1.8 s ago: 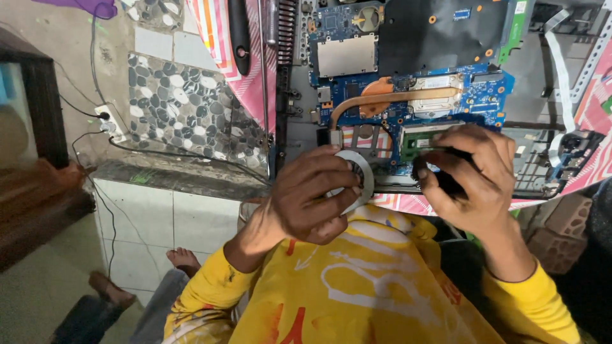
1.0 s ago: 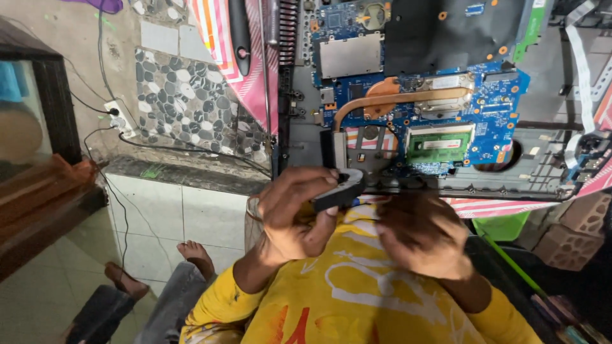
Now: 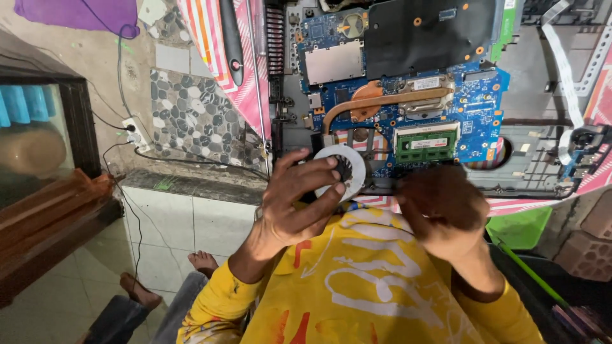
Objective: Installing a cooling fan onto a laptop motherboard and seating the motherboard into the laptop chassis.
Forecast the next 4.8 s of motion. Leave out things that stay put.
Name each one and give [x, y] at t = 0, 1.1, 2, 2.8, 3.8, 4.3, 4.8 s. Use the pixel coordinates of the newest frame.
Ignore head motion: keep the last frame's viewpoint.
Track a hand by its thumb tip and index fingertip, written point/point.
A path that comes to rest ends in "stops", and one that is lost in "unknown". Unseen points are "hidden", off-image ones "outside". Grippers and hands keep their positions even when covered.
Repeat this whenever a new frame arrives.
silver and black cooling fan: [338, 173] [350, 159] [358, 135] [362, 128] [359, 129] [344, 149] [355, 122]
left hand: [337, 198]/[344, 196] [348, 183]/[355, 180] [344, 165]/[350, 160] [341, 158]/[345, 158] [340, 154]/[342, 157] [336, 158]/[348, 165] [322, 165]/[342, 159]
right hand: [396, 193]/[403, 195] [403, 154]/[394, 141] [409, 132]/[404, 118] [405, 125]/[406, 115] [411, 127]/[402, 113] [425, 127]/[405, 107] [418, 137]/[406, 129]

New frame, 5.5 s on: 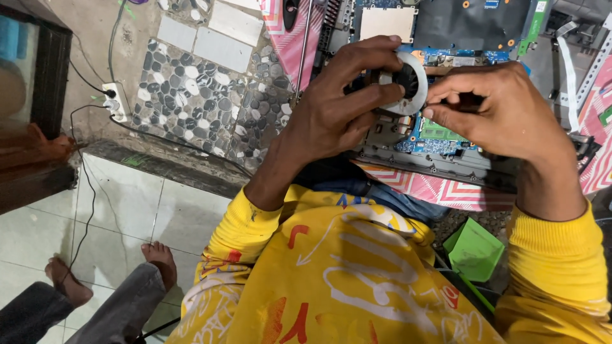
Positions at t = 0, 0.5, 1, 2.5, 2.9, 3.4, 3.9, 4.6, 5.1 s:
silver and black cooling fan: [402, 83] [401, 86] [396, 94] [388, 106] [390, 107] [390, 104] [389, 106] [388, 109] [393, 103]
left hand: [378, 108]/[398, 95] [382, 99]/[393, 97] [385, 110]/[390, 102] [378, 121]/[386, 110] [372, 124]/[382, 114] [368, 127]/[382, 111] [369, 127]/[381, 116] [382, 141]/[381, 117] [412, 114]/[421, 96]
right hand: [436, 116]/[428, 99] [440, 113]/[435, 100] [425, 114]/[427, 101] [428, 116]/[426, 106] [423, 125]/[424, 109] [428, 119]/[428, 109] [431, 123]/[427, 111] [425, 126]/[426, 111] [422, 115]/[426, 109]

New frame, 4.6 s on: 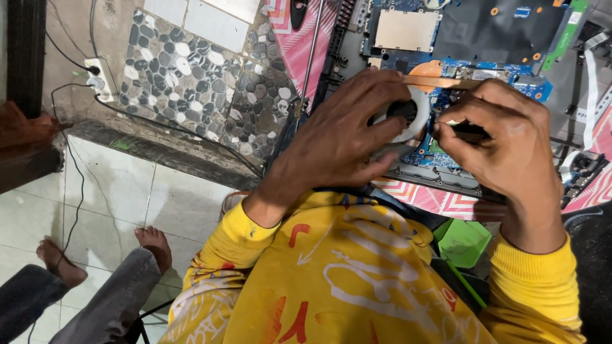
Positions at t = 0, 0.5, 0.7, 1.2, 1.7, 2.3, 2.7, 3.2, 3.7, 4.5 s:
silver and black cooling fan: [405, 116] [412, 107] [414, 104] [405, 102] [405, 103] [404, 104] hidden hidden hidden hidden
left hand: [395, 148]/[398, 124] [431, 121]/[443, 103] [425, 124]/[435, 113] [421, 123]/[433, 108] [427, 115]/[430, 112] [424, 112]/[421, 112] [422, 113]/[427, 110] [418, 113]/[429, 105] [425, 112]/[429, 109] [425, 124]/[437, 107]
right hand: [442, 132]/[446, 116] [440, 120]/[446, 114] [447, 125]/[454, 118] [459, 133]/[468, 128] [457, 137]/[467, 128] stops

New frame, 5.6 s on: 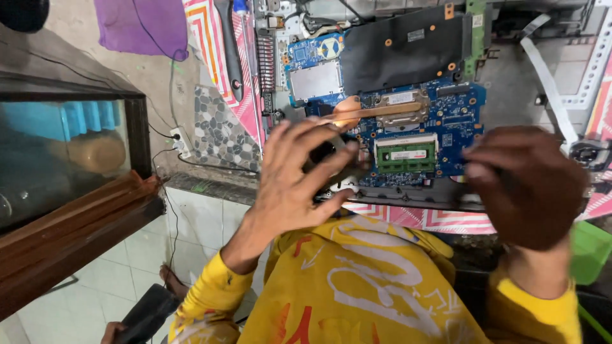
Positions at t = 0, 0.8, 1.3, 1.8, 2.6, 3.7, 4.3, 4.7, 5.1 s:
silver and black cooling fan: [334, 157] [344, 161] [332, 163] [320, 173] [306, 157] [343, 97] [352, 110] stops
blue laptop motherboard: [388, 98] [388, 98] [395, 102] [398, 113] [479, 129] [498, 93] [488, 88] [467, 104] [460, 108]
left hand: [353, 192]/[355, 146] [349, 189]/[338, 143] [332, 190]/[328, 146] [328, 207]/[324, 164] [321, 187]/[329, 138] [337, 56]/[346, 56] [323, 87]/[336, 74] [319, 91]/[337, 84] [327, 94]/[339, 94]
right hand: [465, 164]/[472, 162] [484, 114]/[492, 77] [510, 142]/[485, 110] [485, 105]/[503, 120] [587, 98]/outside outside outside [587, 50]/[583, 24] [574, 57]/[571, 38]

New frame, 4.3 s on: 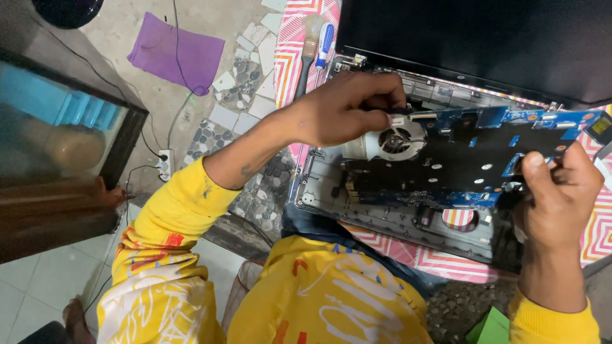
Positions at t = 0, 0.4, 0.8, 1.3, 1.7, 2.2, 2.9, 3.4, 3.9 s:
silver and black cooling fan: [395, 140] [393, 139] [389, 145] [408, 133] [389, 126] [376, 134] stops
blue laptop motherboard: [469, 158] [457, 163] [450, 166] [456, 166] [429, 173] [413, 179] [414, 180] [412, 180] [410, 178]
left hand: [382, 120]/[392, 115] [379, 122]/[390, 122] [378, 128]/[383, 132] [402, 111]/[404, 114] [395, 103]/[404, 108] [385, 114]/[373, 118] [377, 116]/[390, 110] [377, 116]/[394, 110] [377, 113]/[385, 115]
right hand: [530, 158]/[533, 149] [515, 159]/[513, 146] [508, 162]/[507, 151] [528, 161]/[521, 149] [493, 168]/[487, 155] [470, 174]/[469, 163] [472, 174]/[473, 172] [474, 171]/[472, 167] [474, 171]/[471, 165]

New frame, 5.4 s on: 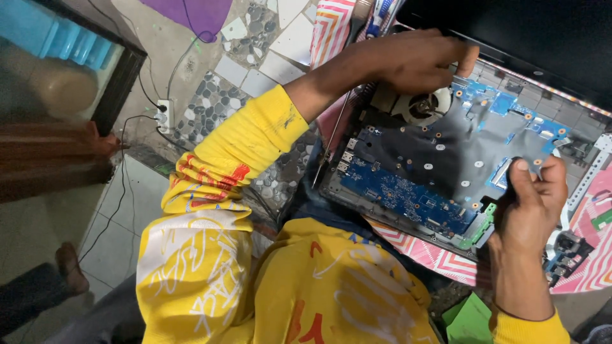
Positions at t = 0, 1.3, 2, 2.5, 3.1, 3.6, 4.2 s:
silver and black cooling fan: [421, 105] [431, 115] [438, 114] [437, 123] [451, 113] [471, 96] [455, 111]
blue laptop motherboard: [449, 160] [483, 160] [491, 160] [488, 165] [510, 158] [530, 148] [527, 153]
left hand: [444, 78]/[450, 77] [430, 104]/[454, 96] [424, 119]/[469, 99] [425, 125]/[448, 110] [440, 114]/[475, 95] [479, 107]/[522, 70] [476, 114]/[487, 84]
right hand: [518, 167]/[528, 159] [551, 182]/[568, 178] [563, 179]/[580, 169] [555, 179]/[576, 172] [583, 183]/outside [601, 188]/[595, 186] [584, 185]/[597, 190]

